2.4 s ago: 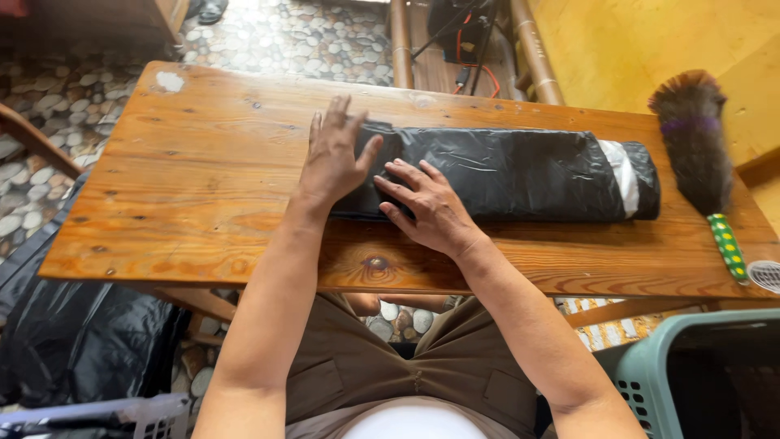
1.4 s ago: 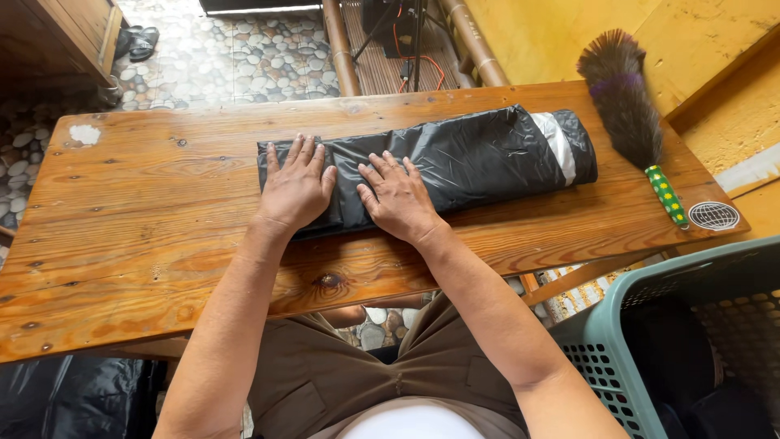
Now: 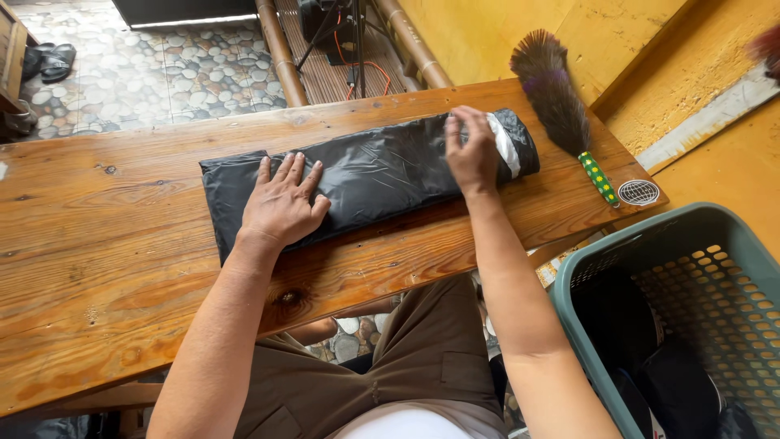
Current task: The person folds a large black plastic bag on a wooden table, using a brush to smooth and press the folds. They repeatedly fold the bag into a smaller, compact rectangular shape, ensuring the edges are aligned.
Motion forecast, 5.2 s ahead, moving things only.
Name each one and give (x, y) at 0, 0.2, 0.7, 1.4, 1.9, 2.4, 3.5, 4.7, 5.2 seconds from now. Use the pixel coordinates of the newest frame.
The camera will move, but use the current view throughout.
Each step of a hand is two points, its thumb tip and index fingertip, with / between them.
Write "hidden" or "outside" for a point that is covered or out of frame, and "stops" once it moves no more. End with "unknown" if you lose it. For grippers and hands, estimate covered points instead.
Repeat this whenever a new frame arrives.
left hand: (325, 198)/(319, 165) (325, 198)/(321, 164) (329, 192)/(319, 162) (328, 192)/(318, 162) (328, 193)/(317, 162) (329, 191)/(317, 162) (329, 191)/(315, 162) (343, 187)/(320, 157) (343, 188)/(321, 156)
right hand: (450, 121)/(450, 113) (491, 151)/(499, 147) (491, 169)/(485, 177) (460, 155)/(471, 154) (455, 157)/(470, 150) (445, 149)/(461, 154) (358, 149)/(359, 131) (436, 138)/(443, 122) (445, 136)/(446, 120)

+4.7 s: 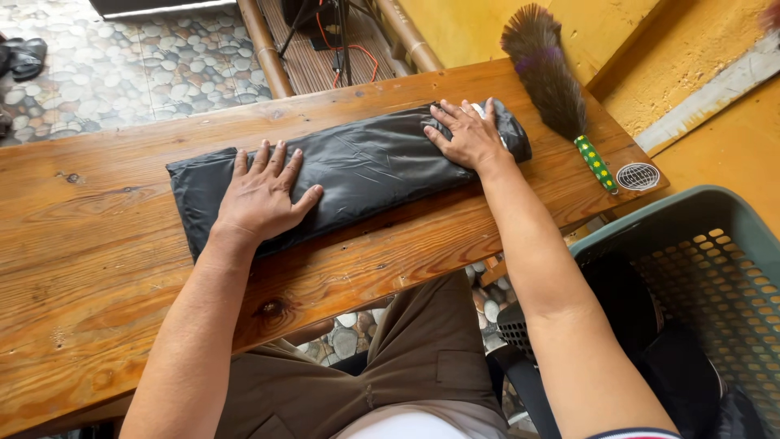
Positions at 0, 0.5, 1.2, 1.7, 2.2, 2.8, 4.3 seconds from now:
feather duster with green dotted handle: (555, 93) (555, 93) (555, 93) (551, 95) (471, 83) (524, 129) (560, 102)
left hand: (324, 186)/(300, 154) (324, 187)/(300, 153) (326, 187)/(301, 153) (311, 171)/(286, 133) (246, 134)/(242, 113) (280, 148)/(270, 126) (319, 179)/(299, 154)
right hand: (424, 128)/(431, 110) (433, 126)/(435, 108) (345, 159)/(343, 137) (565, 144)/(592, 127) (516, 166)/(525, 154) (537, 205)/(536, 169) (487, 156)/(488, 182)

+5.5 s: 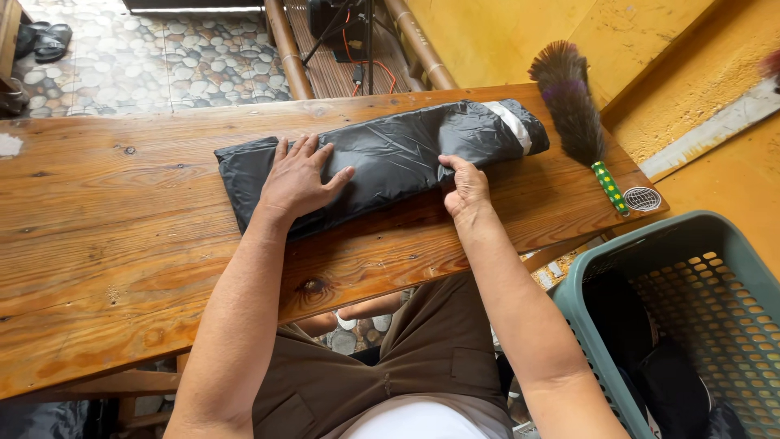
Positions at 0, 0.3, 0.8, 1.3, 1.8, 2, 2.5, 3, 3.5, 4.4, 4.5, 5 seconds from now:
black plastic bag with white stripe: (378, 161) (386, 156) (334, 168) (332, 170) (334, 173) (332, 171) (332, 173) (328, 173) (322, 174) (323, 175) (323, 172) (329, 165)
left hand: (354, 169)/(332, 146) (353, 170)/(332, 147) (352, 179)/(333, 147) (338, 185)/(301, 162) (311, 226)/(284, 172) (303, 229)/(282, 169) (277, 213)/(259, 154) (276, 213)/(259, 156) (274, 210)/(257, 154) (290, 215)/(263, 155) (285, 214)/(255, 154) (283, 205)/(254, 150)
right hand: (439, 154)/(452, 155) (441, 152)/(456, 144) (389, 187)/(375, 129) (377, 188)/(357, 148) (367, 187)/(345, 144) (370, 185)/(342, 153) (355, 205)/(335, 147) (343, 192)/(309, 169) (341, 205)/(302, 182) (338, 207)/(307, 162) (337, 205)/(317, 148) (410, 197)/(438, 150)

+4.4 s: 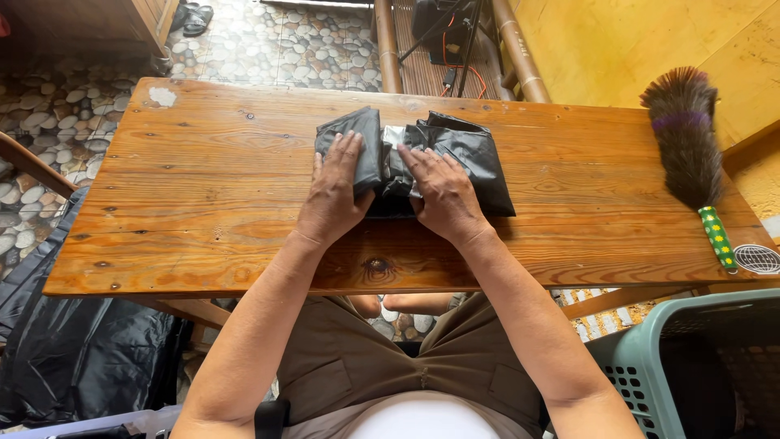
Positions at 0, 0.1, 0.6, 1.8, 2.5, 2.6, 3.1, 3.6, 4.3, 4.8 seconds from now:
black plastic bag with white stripe: (408, 165) (409, 162) (415, 157) (408, 157) (395, 154) stops
left hand: (371, 195)/(361, 136) (367, 194)/(354, 135) (368, 185)/(354, 131) (338, 156)/(316, 119) (326, 160)/(302, 120) (326, 161)/(303, 121) (326, 161)/(301, 120) (316, 154)/(293, 121) (335, 163)/(315, 124) (340, 166)/(319, 127)
right hand: (415, 197)/(397, 150) (414, 195)/(409, 138) (486, 201)/(524, 160) (496, 193)/(484, 162) (480, 201)/(465, 164) (463, 208)/(451, 164) (388, 192)/(367, 150) (381, 189)/(345, 163) (360, 190)/(333, 179) (370, 192)/(355, 138)

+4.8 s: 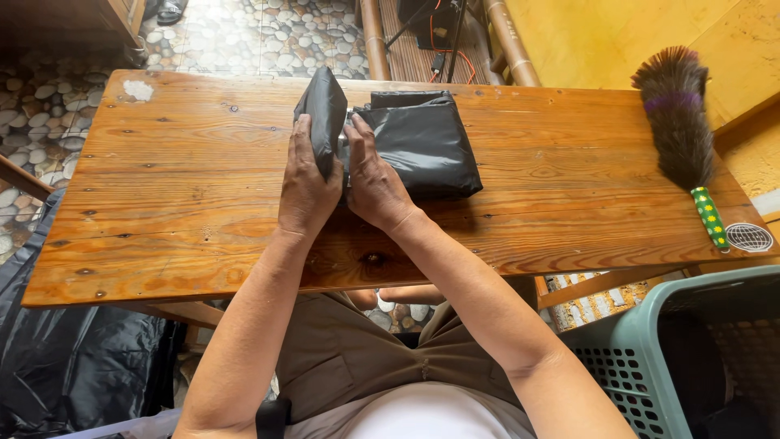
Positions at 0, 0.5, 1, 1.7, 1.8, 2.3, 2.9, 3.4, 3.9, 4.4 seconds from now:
black plastic bag with white stripe: (388, 141) (387, 141) (386, 144) (386, 145) (385, 143) (384, 143) (377, 143) (381, 145) (377, 147) (376, 153)
left hand: (331, 158)/(307, 118) (345, 186)/(329, 131) (348, 179)/(333, 130) (317, 152)/(305, 114) (315, 151)/(303, 114) (325, 158)/(314, 113) (312, 149)/(288, 110) (320, 162)/(308, 114) (342, 177)/(328, 119) (349, 189)/(346, 146)
right hand: (363, 184)/(346, 128) (347, 195)/(350, 107) (364, 203)/(360, 150) (360, 186)/(338, 160) (359, 186)/(336, 160) (351, 189)/(325, 169) (340, 200)/(317, 167) (338, 204)/(323, 169) (361, 152)/(360, 119) (349, 150)/(352, 121)

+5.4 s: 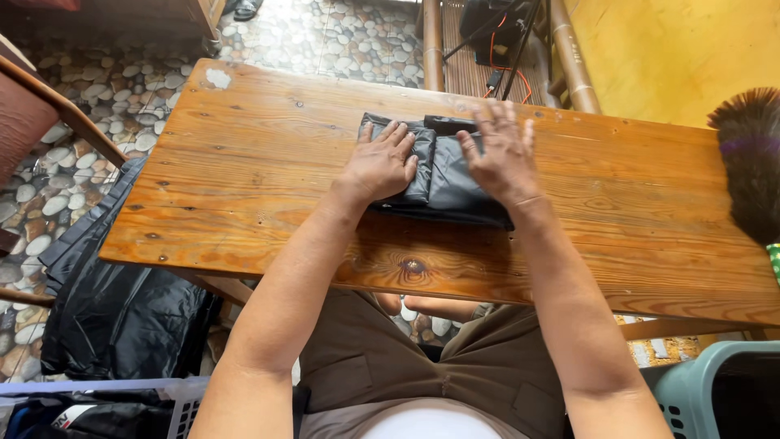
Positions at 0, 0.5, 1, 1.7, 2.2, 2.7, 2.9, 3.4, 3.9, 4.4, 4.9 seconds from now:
black plastic bag with white stripe: (435, 171) (439, 167) (446, 166) (447, 165) (447, 168) (448, 167) (448, 167) (458, 176) (462, 178) (467, 176) (469, 164)
feather duster with green dotted handle: (756, 185) (756, 185) (756, 185) (750, 169) (542, 181) (717, 171) (767, 184) (758, 185) stops
left hand: (419, 157)/(413, 135) (430, 162)/(436, 135) (454, 173)/(437, 140) (435, 162)/(437, 136) (433, 165)/(426, 125) (436, 162)/(432, 127) (436, 163)/(436, 134) (447, 170)/(449, 143) (452, 172)/(452, 144) (453, 174)/(444, 152) (453, 179)/(438, 161)
right hand: (456, 132)/(468, 111) (467, 145)/(476, 129) (523, 147)/(532, 127) (736, 214)/(758, 222) (560, 283)/(556, 234) (701, 228)/(741, 211) (749, 244)/(778, 232) (521, 131)/(530, 151) (520, 138)/(529, 159) (534, 191)/(536, 201) (457, 182)/(496, 169)

